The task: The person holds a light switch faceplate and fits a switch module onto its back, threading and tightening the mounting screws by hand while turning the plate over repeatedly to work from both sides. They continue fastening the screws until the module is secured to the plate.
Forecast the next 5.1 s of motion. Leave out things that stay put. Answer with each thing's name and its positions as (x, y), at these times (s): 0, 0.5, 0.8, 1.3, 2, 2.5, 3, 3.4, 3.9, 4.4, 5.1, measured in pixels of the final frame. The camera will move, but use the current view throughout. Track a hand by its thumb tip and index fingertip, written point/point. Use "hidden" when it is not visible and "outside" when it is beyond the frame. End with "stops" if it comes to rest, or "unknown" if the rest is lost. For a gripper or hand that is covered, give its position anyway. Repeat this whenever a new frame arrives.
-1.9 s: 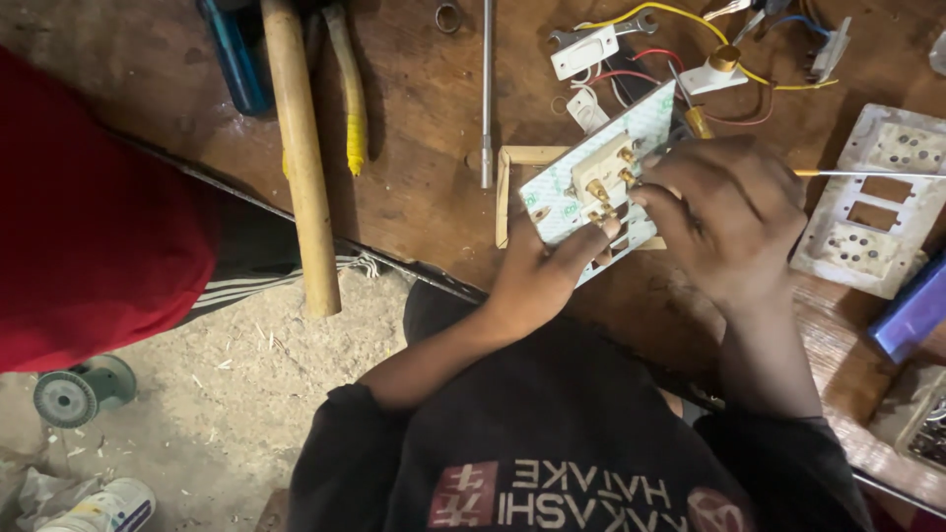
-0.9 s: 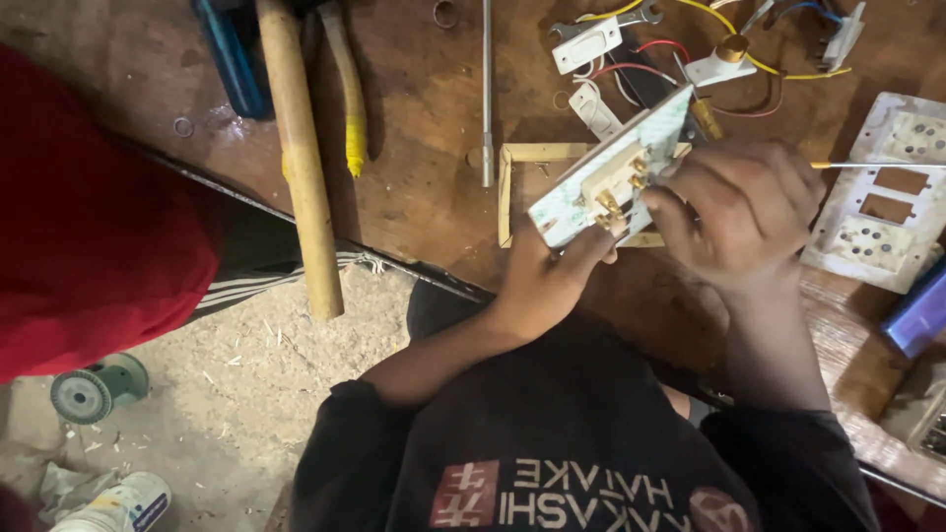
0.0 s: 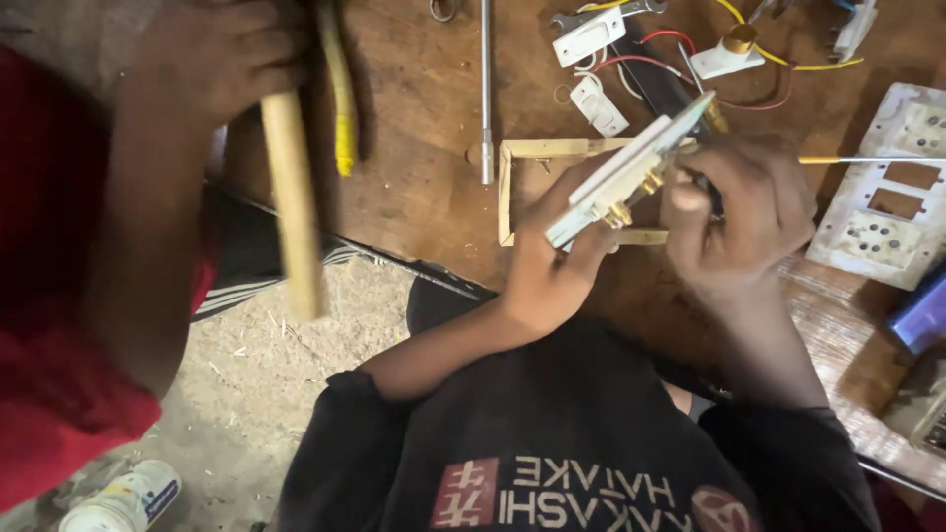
left hand: (611, 222)/(619, 162) (614, 226)/(617, 187) (618, 218)/(622, 191) (625, 214)/(628, 198) (623, 223)/(625, 207) (624, 218)/(621, 203) (617, 214)/(619, 196) (608, 214)/(610, 195) (591, 214)/(595, 151) (598, 212)/(603, 190) (608, 220)/(615, 179)
right hand: (682, 172)/(700, 153) (656, 189)/(676, 195) (663, 179)/(693, 174) (670, 195)/(691, 155) (623, 203)/(688, 124) (652, 188)/(652, 164) (655, 178)/(667, 145) (627, 179)/(634, 155) (635, 165)/(685, 122) (630, 179)/(670, 156) (653, 166)/(674, 165)

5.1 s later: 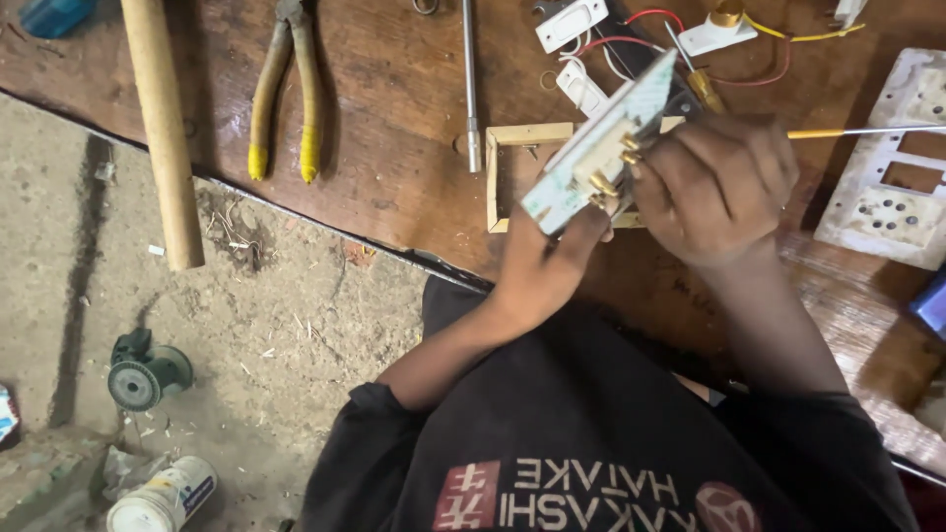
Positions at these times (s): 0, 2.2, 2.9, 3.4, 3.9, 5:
left hand: (602, 209)/(606, 167) (692, 265)/(682, 168) (669, 241)/(684, 174) (690, 264)/(689, 166) (687, 254)/(711, 177) (689, 261)/(693, 166)
right hand: (640, 151)/(660, 148) (666, 225)/(725, 157) (735, 196)/(706, 149) (654, 221)/(739, 164) (729, 195)/(720, 155) (694, 199)/(746, 160)

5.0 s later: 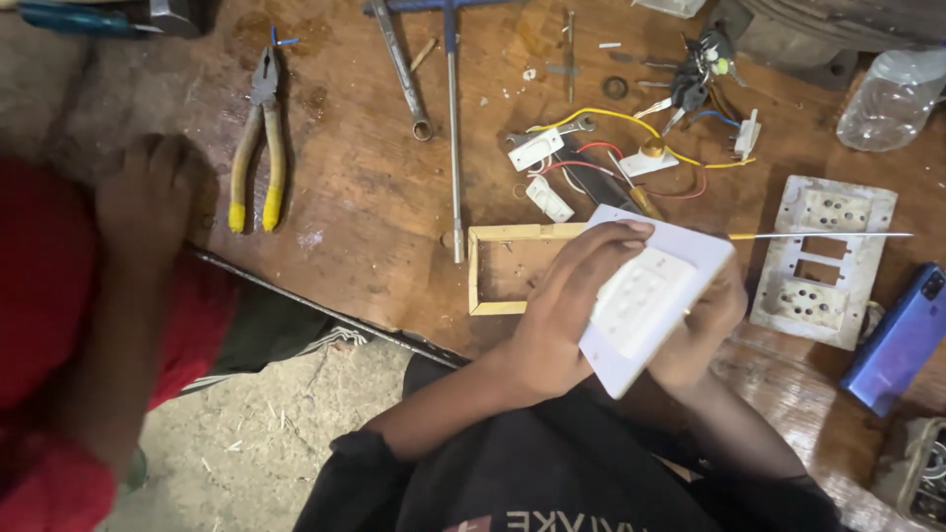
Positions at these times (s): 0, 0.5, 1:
left hand: (638, 318)/(629, 241) (564, 265)/(561, 223) (492, 231)/(490, 208)
right hand: (638, 274)/(671, 245) (622, 243)/(616, 213) (687, 208)/(674, 182)

